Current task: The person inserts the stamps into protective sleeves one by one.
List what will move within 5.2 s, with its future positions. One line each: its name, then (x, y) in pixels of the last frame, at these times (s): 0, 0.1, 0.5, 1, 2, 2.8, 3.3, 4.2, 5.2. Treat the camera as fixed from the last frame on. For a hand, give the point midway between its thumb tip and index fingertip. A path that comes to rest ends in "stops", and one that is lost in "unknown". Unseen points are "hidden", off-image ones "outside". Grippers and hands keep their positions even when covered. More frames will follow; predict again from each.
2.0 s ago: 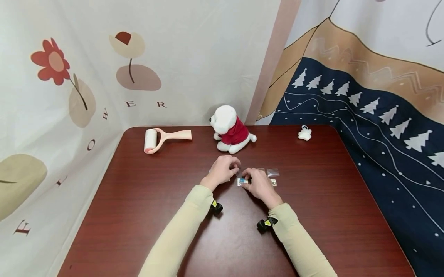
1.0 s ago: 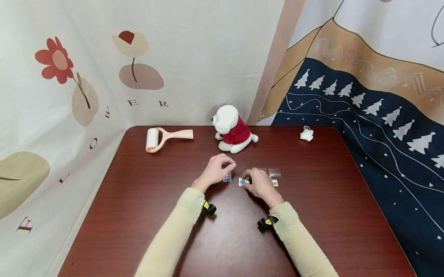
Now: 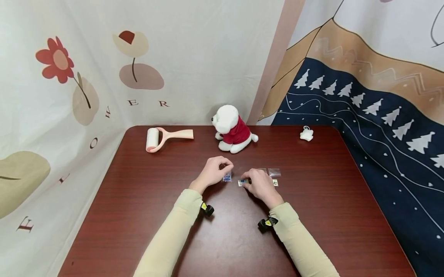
blue and white stamp: (243, 182) (243, 183) (243, 183) (244, 178) (242, 169) (242, 170) (242, 171) stops
right hand: (235, 183) (235, 183) (236, 182) (237, 177) (237, 167) (235, 169) (235, 170) stops

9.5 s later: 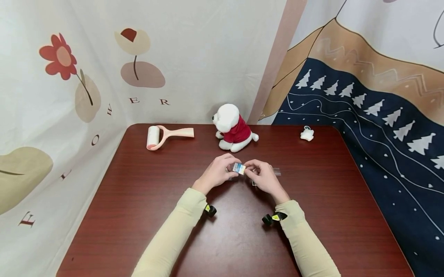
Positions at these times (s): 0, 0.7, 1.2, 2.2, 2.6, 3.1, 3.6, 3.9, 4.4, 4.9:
right hand: (238, 169) (239, 168) (241, 166) (245, 165) (245, 166) (246, 166) stops

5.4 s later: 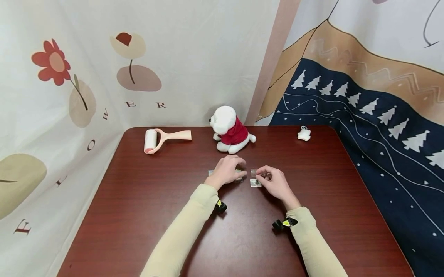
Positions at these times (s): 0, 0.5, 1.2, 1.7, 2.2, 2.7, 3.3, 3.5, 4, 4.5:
dark picture stamp with white border: (255, 183) (255, 183) (255, 183) (255, 183) (256, 182) (255, 182) (256, 182) (255, 182) (255, 181) (253, 172)
clear plastic sleeve: (255, 172) (255, 172) (255, 172) (257, 171) (256, 169) (253, 166) (246, 164) (244, 163) (241, 164) (241, 167)
left hand: (241, 169) (246, 170) (251, 169) (250, 169) (249, 168) (246, 166) (238, 163) (235, 163) (233, 164) (233, 166)

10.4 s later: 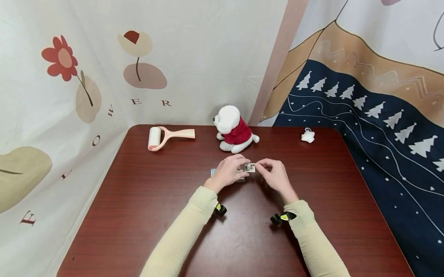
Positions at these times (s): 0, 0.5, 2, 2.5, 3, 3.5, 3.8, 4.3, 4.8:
clear plastic sleeve: (246, 168) (247, 167) (249, 171) (249, 171) (252, 174) (252, 175) (252, 176) (252, 175) hidden
left hand: (244, 169) (244, 169) (246, 166) (245, 165) (247, 171) (247, 174) (246, 175) (248, 171) (258, 173)
right hand: (249, 166) (249, 167) (252, 166) (256, 167) (260, 170) (263, 171) (263, 171) (268, 174) (271, 183)

